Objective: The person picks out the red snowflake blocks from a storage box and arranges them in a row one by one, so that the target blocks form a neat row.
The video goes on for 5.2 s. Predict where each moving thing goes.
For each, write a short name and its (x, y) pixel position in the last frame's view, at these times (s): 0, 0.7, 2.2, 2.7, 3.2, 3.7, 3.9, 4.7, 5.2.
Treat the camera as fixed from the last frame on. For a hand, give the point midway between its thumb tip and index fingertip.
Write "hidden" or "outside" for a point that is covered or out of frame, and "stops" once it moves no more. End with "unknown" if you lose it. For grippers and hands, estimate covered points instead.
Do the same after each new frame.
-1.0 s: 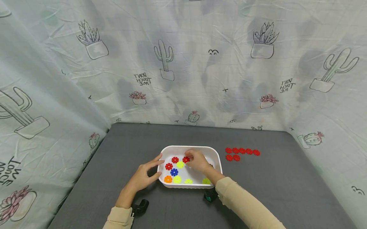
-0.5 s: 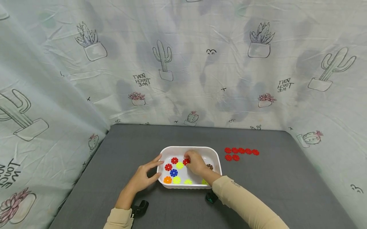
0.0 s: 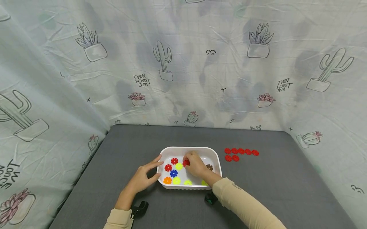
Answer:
red snowflake block: (186, 163) (188, 158) (218, 150) (235, 153) (245, 157) stops
right hand: (182, 165) (184, 161) (218, 151) (236, 154) (245, 158) (245, 159) (245, 159) (247, 159) (243, 156)

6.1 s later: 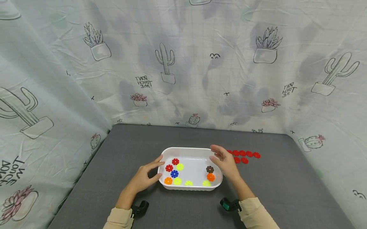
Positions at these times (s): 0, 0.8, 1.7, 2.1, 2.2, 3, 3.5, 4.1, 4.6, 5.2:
red snowflake block: (169, 168) (169, 168) (169, 168) (168, 169) (168, 169) (168, 164) (168, 163) (174, 159) (195, 153) (225, 156)
right hand: (209, 153) (176, 156) (166, 167) (166, 170) (166, 170) (165, 166) (165, 164) (173, 159) (194, 154) (225, 156)

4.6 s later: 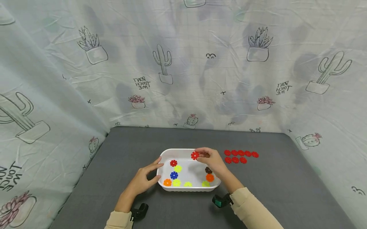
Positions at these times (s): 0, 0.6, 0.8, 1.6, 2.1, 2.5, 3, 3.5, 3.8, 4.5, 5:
red snowflake block: (195, 155) (225, 157) (235, 155) (252, 159) stops
right hand: (194, 156) (225, 156) (235, 156) (253, 160) (253, 160) (253, 158) (246, 155) (223, 155) (207, 154) (175, 157) (171, 159)

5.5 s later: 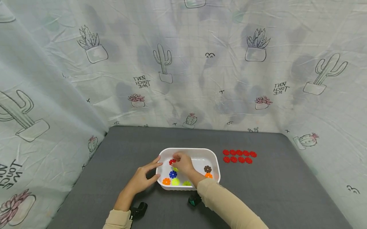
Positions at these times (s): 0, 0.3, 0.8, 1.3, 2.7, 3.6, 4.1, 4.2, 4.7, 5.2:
red snowflake block: (172, 162) (172, 162) (172, 162) (171, 162) (167, 167) (167, 167) (167, 164) (168, 163) (172, 161) (187, 156)
right hand: (170, 162) (170, 162) (170, 164) (169, 164) (167, 166) (163, 169) (163, 166) (164, 166) (169, 162) (184, 156)

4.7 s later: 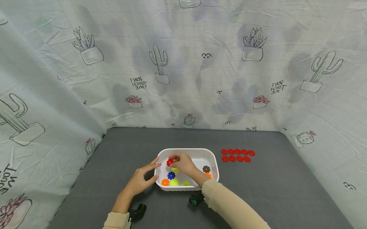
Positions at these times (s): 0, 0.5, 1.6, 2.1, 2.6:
red snowflake block: (170, 162) (185, 156) (226, 148) (249, 154) (255, 158)
right hand: (167, 163) (183, 156) (226, 148) (250, 153) (256, 158)

